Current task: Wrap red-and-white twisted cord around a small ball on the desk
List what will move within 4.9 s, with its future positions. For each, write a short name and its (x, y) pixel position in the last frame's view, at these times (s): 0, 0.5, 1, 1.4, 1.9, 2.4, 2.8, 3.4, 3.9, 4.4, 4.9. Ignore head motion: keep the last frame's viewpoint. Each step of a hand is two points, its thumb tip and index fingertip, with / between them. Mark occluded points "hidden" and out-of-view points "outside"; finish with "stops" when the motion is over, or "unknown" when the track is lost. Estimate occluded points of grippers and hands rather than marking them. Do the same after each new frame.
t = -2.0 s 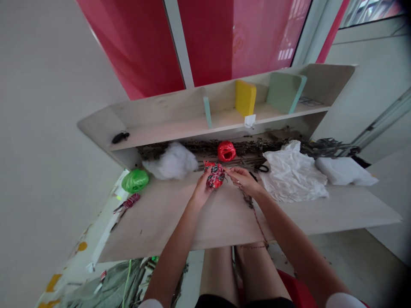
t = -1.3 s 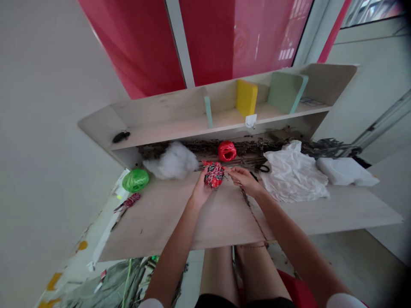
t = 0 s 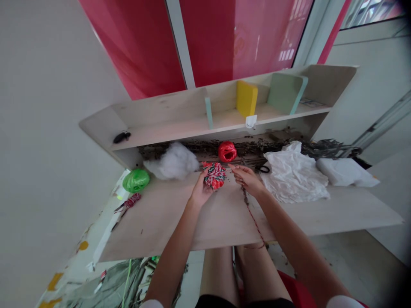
left hand: (208, 170)/(210, 166) (206, 169)/(212, 166) (210, 168)/(214, 170) (226, 180)/(221, 172) (216, 175)/(220, 173) (213, 176)/(217, 174) (214, 176)/(218, 177) (217, 172)/(220, 172) (221, 173)/(220, 170) (208, 171)/(213, 168) (203, 171)/(208, 167)
right hand: (232, 168)/(236, 173) (228, 170)/(234, 176) (229, 173)/(233, 179) (222, 177)/(227, 181) (227, 173)/(234, 178) (230, 171)/(237, 177) (229, 173)/(233, 180) (225, 176)/(234, 181) (226, 173)/(232, 180) stops

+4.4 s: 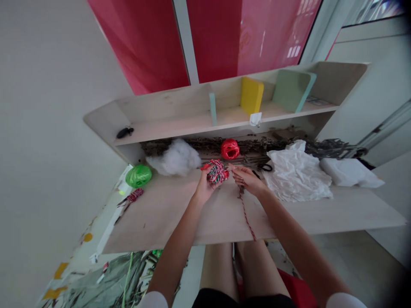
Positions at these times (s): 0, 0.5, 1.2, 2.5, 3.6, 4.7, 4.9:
cord-wrapped red ball: (217, 172) (213, 171) (226, 167) (219, 170) (214, 169) (220, 168) (219, 169)
left hand: (211, 168)/(216, 166) (205, 167)/(211, 164) (217, 168)/(215, 161) (214, 166)/(219, 164) (202, 165)/(219, 163) (207, 166)/(214, 162) (203, 163)/(215, 161)
right hand: (231, 168)/(238, 175) (230, 170)/(235, 176) (238, 162)/(241, 171) (232, 167)/(237, 175) stops

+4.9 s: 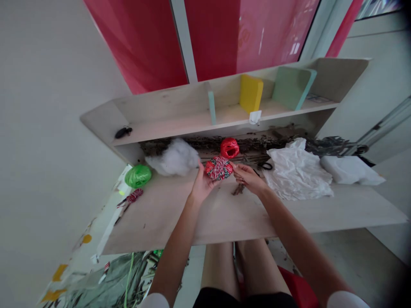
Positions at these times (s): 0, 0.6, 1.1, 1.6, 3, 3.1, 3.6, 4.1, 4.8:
left hand: (203, 162)/(214, 161) (213, 169)/(215, 165) (210, 167)/(211, 162) (212, 165)/(211, 157) (216, 165)/(222, 165) (215, 165)/(224, 167) (223, 169)/(220, 166) (206, 163)/(213, 160) (208, 162)/(216, 163)
right hand: (233, 166)/(238, 173) (231, 168)/(237, 174) (231, 168)/(237, 175) (230, 168)/(235, 175) (231, 168)/(235, 175) (233, 167)/(237, 174) (227, 171)/(232, 178) (231, 167)/(235, 177) (222, 180)/(225, 185)

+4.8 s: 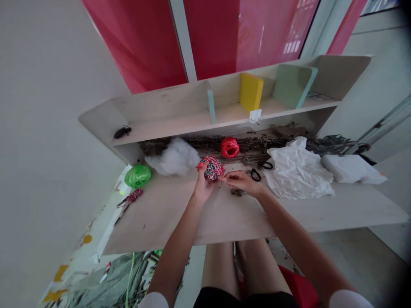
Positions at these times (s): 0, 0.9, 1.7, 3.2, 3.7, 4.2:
right hand: (222, 180)/(225, 185) (229, 169)/(233, 176) (226, 170)/(224, 176) unknown

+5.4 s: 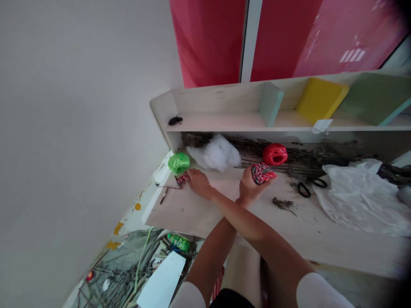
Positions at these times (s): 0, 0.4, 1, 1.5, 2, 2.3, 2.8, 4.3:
cord-wrapped red ball: (262, 174) (260, 173) (264, 174) (277, 186) (274, 182) (276, 185) (278, 186) (271, 179)
small bundle of red-and-white twisted cord: (181, 179) (195, 170) (206, 172) (217, 176) (222, 175) stops
left hand: (276, 179)/(259, 167) (272, 179)/(257, 165) (275, 182)/(260, 167) (289, 199)/(276, 172) (283, 196)/(273, 170) (282, 198)/(274, 166) (276, 195)/(272, 167) (271, 189)/(265, 168)
right hand: (185, 176)/(188, 176) (201, 149)/(205, 154) (251, 125)/(253, 135) (294, 149)/(293, 152) (299, 157)/(294, 161) (295, 161)/(287, 162) (284, 170)/(277, 165) (277, 175)/(273, 176)

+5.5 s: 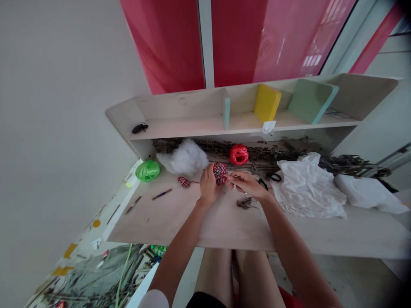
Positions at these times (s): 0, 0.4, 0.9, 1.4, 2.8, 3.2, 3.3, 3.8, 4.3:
left hand: (224, 179)/(215, 163) (224, 180)/(215, 164) (225, 179)/(213, 163) (227, 178)/(212, 164) (219, 169)/(217, 167) (216, 166)/(218, 165) (213, 165)/(217, 164) (209, 163)/(223, 168) (202, 162)/(222, 165)

